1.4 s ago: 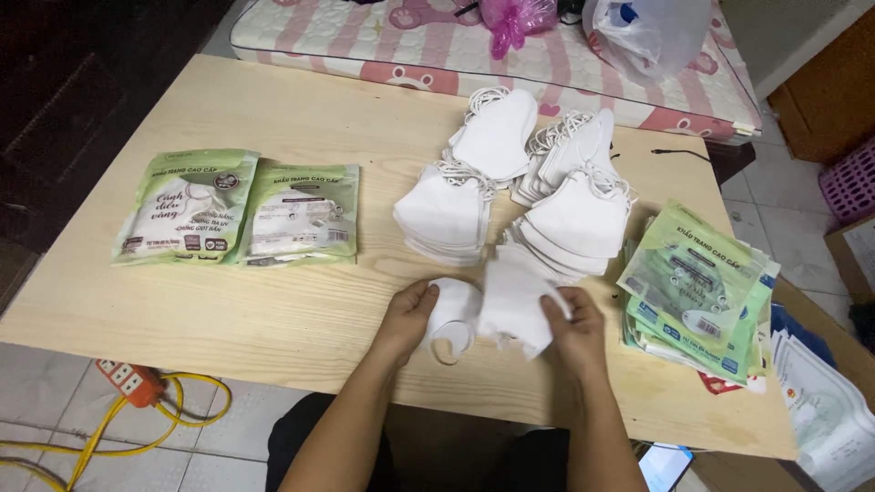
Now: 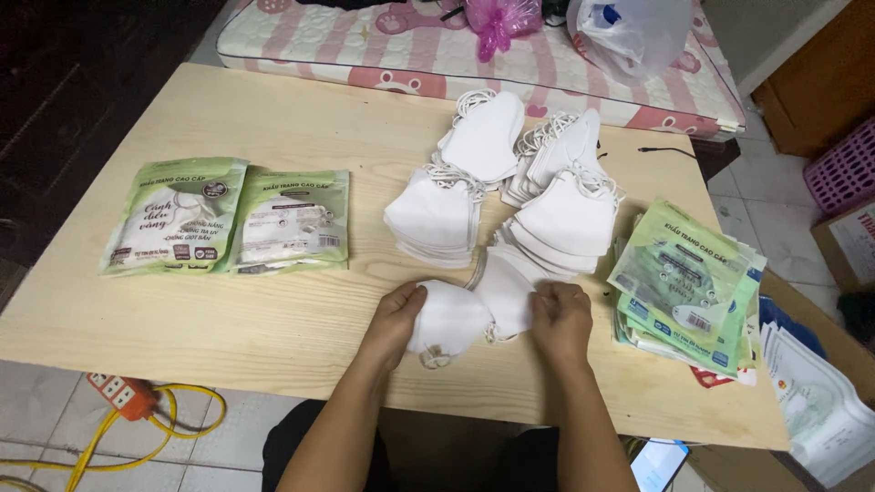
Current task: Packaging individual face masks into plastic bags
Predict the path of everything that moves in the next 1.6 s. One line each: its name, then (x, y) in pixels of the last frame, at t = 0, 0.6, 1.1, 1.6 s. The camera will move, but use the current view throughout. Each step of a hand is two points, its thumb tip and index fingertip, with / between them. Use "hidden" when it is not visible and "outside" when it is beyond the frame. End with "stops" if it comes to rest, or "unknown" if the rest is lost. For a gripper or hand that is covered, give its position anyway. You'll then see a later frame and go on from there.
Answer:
white face mask: (507, 292) (473, 322) (463, 327) (457, 322)
right hand: (534, 299)/(543, 294) (509, 307)/(517, 305) (495, 309)/(500, 307) (533, 303)/(554, 287)

